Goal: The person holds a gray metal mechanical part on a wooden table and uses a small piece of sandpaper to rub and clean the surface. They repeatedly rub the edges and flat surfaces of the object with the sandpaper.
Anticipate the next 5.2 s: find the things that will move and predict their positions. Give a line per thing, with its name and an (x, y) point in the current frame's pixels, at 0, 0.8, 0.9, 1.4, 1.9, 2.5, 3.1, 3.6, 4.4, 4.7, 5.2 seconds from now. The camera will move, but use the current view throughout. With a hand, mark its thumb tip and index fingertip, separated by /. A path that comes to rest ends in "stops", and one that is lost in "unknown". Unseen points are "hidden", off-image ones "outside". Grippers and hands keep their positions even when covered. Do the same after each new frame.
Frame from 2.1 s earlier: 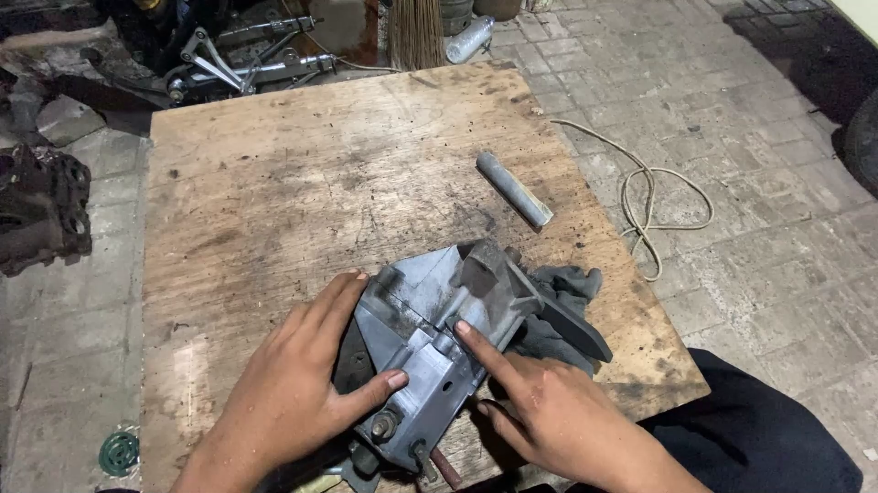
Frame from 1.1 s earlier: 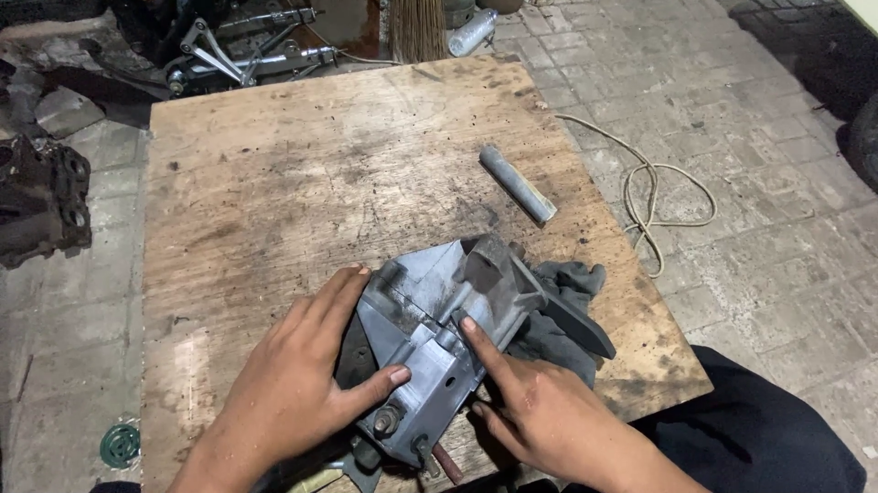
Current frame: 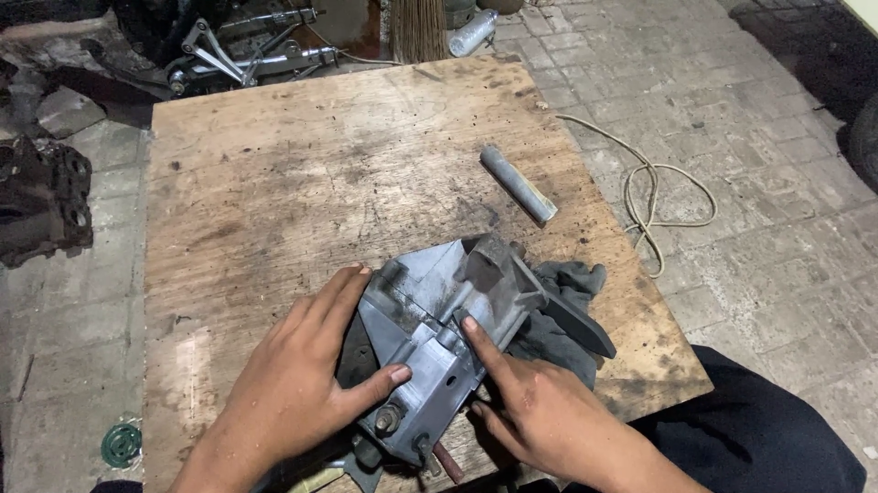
small piece of sandpaper: (462, 316) (463, 317) (462, 318) (465, 318) (462, 317) (477, 302) (476, 309) (460, 325) (468, 317) (466, 323) (477, 301)
right hand: (477, 411)/(473, 318) (479, 412)/(473, 318) (478, 411)/(472, 318) (475, 413)/(473, 319) (490, 402)/(471, 317) (511, 385)/(483, 304) (513, 382)/(477, 310) (492, 408)/(465, 323) (491, 391)/(466, 311) (490, 396)/(464, 315) (521, 379)/(484, 301)

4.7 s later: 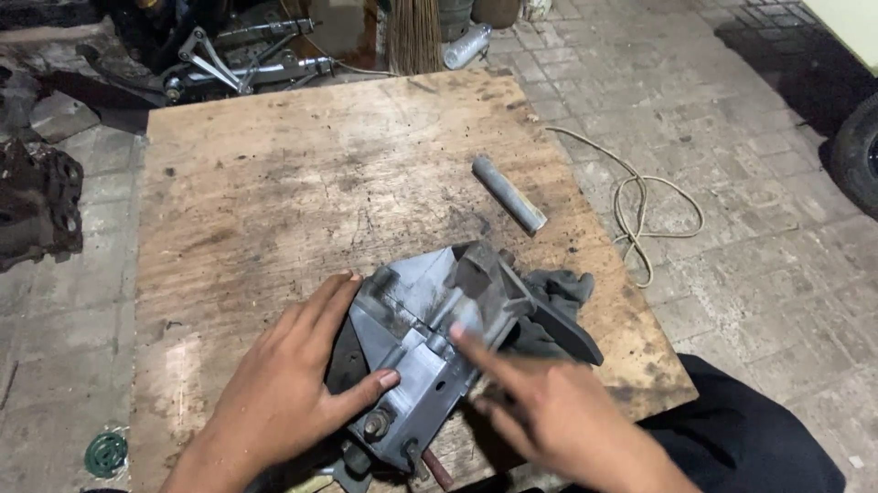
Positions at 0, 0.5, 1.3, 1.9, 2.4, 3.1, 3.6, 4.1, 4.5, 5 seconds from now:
small piece of sandpaper: (454, 329) (465, 307) (451, 315) (454, 315) (456, 317) (461, 317) (463, 317) (465, 316) (468, 315) (476, 316)
right hand: (477, 401)/(452, 320) (508, 385)/(471, 307) (475, 397)/(460, 314) (465, 406)/(463, 315) (461, 414)/(468, 319) (460, 413)/(472, 323) (462, 415)/(473, 323) (465, 413)/(475, 323) (466, 413)/(476, 322) (471, 413)/(483, 324)

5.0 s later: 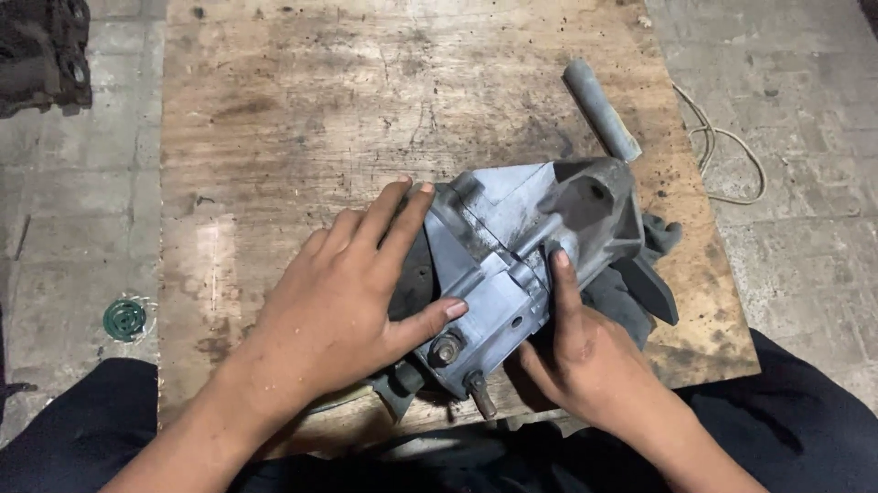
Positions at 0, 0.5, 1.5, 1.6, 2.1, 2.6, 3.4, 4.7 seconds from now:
small piece of sandpaper: (553, 251) (555, 230) (550, 247) (537, 257) (531, 252) (544, 244) (534, 265) (547, 253)
right hand: (523, 351)/(565, 261) (549, 327)/(562, 236) (551, 336)/(557, 253) (559, 339)/(547, 257) (545, 336)/(538, 248) (557, 330)/(545, 242) (544, 356)/(535, 261) (563, 350)/(552, 250)

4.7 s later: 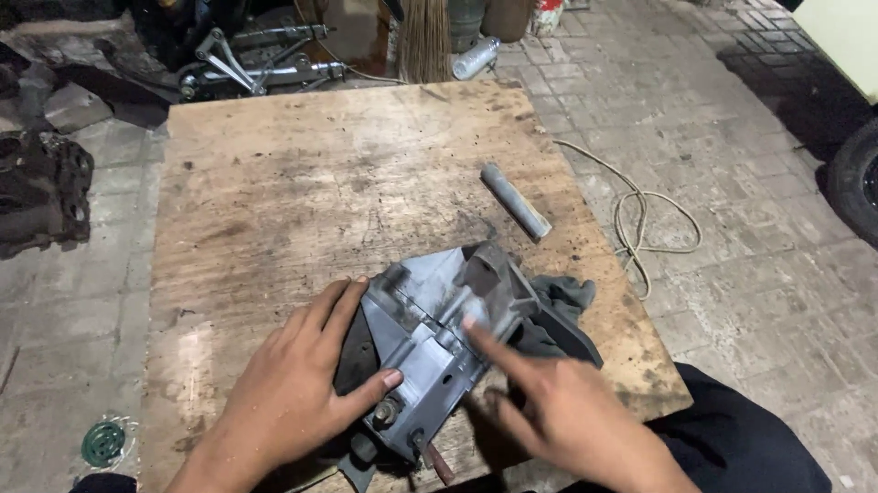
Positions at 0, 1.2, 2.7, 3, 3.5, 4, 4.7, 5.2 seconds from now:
right hand: (492, 401)/(469, 316) (472, 410)/(462, 320) (483, 409)/(464, 319) (483, 410)/(466, 321) (476, 415)/(467, 322) (471, 419)/(471, 326) (465, 424)/(476, 328) (465, 424)/(474, 329)

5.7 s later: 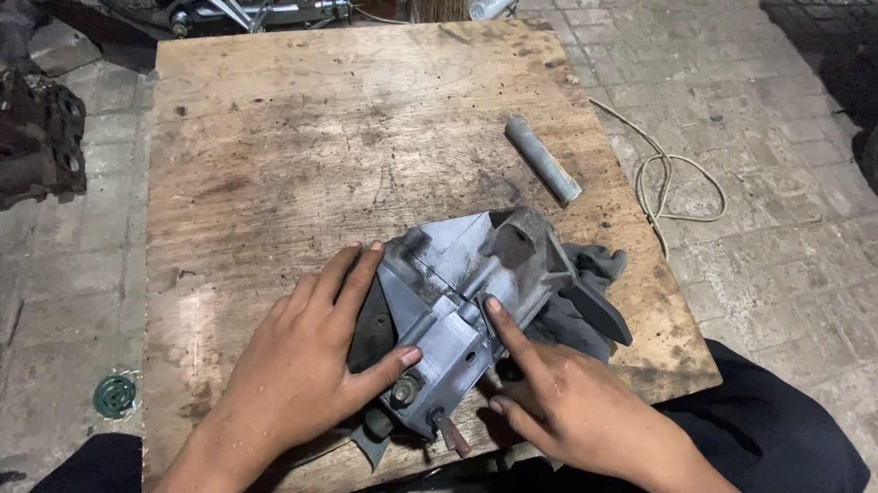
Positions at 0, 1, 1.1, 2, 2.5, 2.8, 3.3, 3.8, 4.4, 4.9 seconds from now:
right hand: (496, 408)/(494, 298) (481, 405)/(501, 308) (482, 403)/(501, 308) (481, 401)/(502, 310) (481, 400)/(500, 307) (480, 400)/(501, 308) (483, 399)/(504, 309) (494, 401)/(504, 302) (506, 383)/(488, 301) (491, 391)/(485, 300)

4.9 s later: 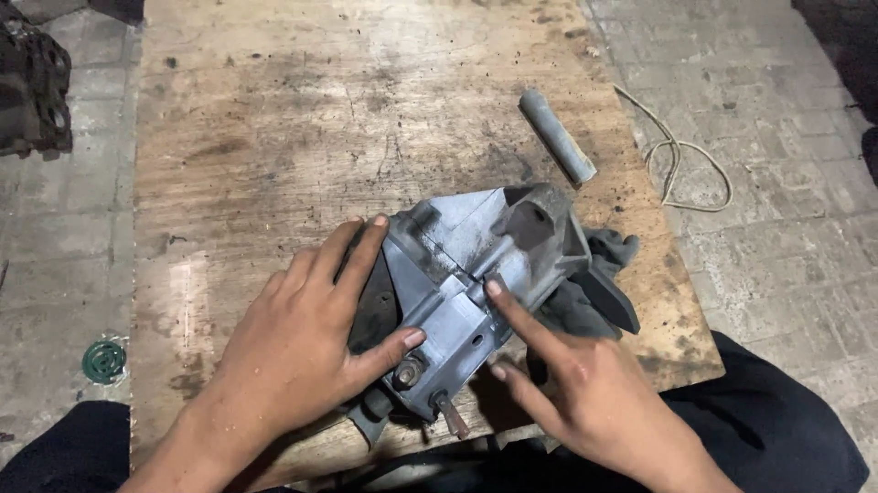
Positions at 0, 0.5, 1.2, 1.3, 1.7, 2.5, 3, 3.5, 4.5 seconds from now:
small piece of sandpaper: (490, 282) (509, 265) (493, 290) (517, 265) (517, 263) (511, 266) (493, 279) (502, 285) (516, 409)
left hand: (420, 336)/(380, 219) (418, 333)/(378, 219) (416, 334)/(379, 220) (417, 332)/(376, 218) (408, 338)/(371, 220) (414, 348)/(369, 227) (409, 347)/(370, 227) (410, 344)/(373, 227) (407, 327)/(363, 213)
right hand: (496, 375)/(495, 281) (526, 352)/(518, 267) (510, 383)/(497, 289) (525, 356)/(514, 268) (536, 348)/(527, 268) (536, 341)/(521, 267) (522, 348)/(499, 279) (522, 351)/(506, 283) (536, 381)/(530, 367)

